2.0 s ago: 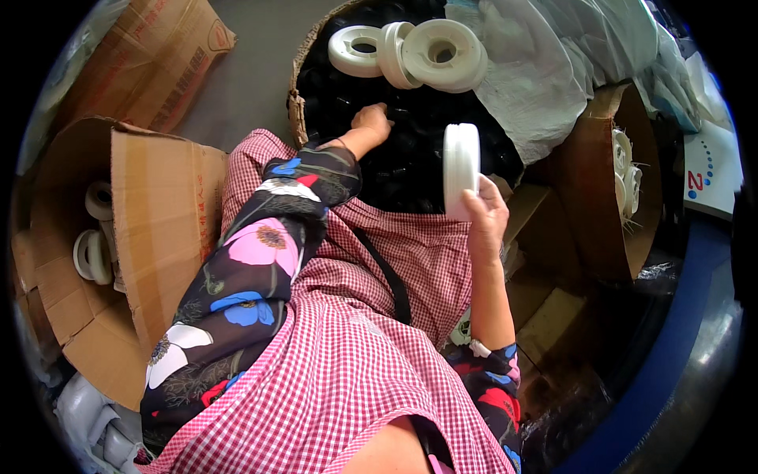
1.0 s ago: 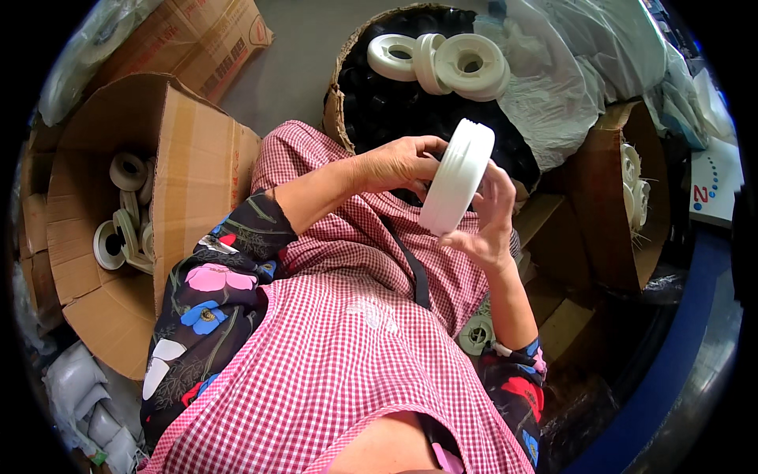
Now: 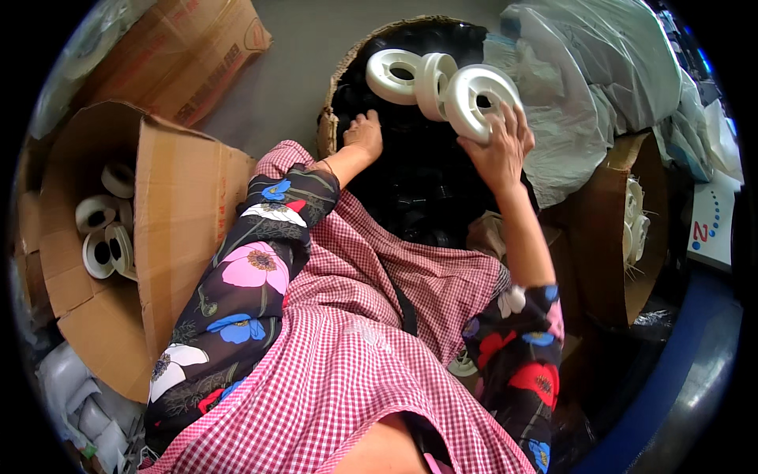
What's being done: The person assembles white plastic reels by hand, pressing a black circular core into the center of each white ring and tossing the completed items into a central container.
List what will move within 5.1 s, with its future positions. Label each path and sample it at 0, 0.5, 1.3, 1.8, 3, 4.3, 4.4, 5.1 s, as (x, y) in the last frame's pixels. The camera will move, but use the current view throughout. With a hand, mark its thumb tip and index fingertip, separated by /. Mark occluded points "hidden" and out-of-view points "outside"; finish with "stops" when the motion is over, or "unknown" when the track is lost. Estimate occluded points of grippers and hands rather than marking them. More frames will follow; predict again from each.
white plastic ring: (483, 103) (449, 212) (440, 231) (412, 267) (382, 173) hidden hidden hidden
white plastic ring: (493, 115) (493, 115) (493, 115) (493, 115) (493, 115) (440, 219) (439, 222) (239, 178)
black circular core: hidden (439, 200) (425, 222) (421, 272) hidden hidden hidden hidden
black circular core: hidden hidden hidden hidden hidden (417, 205) (408, 198) (244, 89)
left hand: (376, 133)/(371, 118) (443, 194)/(441, 174) (449, 212)/(460, 212) (406, 257)/(445, 260) (361, 202)/(395, 149) (439, 221)/(438, 186) (440, 216)/(446, 193) (195, 159)/(212, 152)
right hand: (467, 139)/(488, 117) (494, 220)/(459, 197) (431, 282)/(471, 222) (434, 313)/(408, 306) (447, 196)/(444, 214) (432, 271)/(447, 213) (431, 275)/(452, 217) (464, 142)/(464, 153)

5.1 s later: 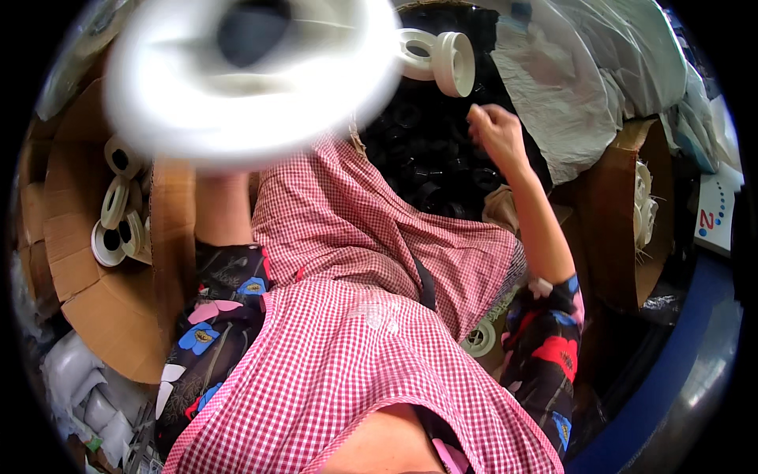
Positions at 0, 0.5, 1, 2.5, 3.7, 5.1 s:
white plastic ring: (454, 64) (479, 92) (458, 159) (449, 177) hidden hidden
white plastic ring: (417, 53) (417, 53) (417, 53) (417, 53) (461, 62) hidden
left hand: (198, 105)/(217, 91) (428, 130)/(422, 115) (427, 120)/(417, 110) (442, 187)/(450, 147) (377, 86)/(368, 77) unknown
right hand: (471, 108)/(471, 120) (509, 90)/(506, 81) (515, 165)/(493, 153) (461, 187)/(447, 207) (456, 90)/(466, 76) unknown

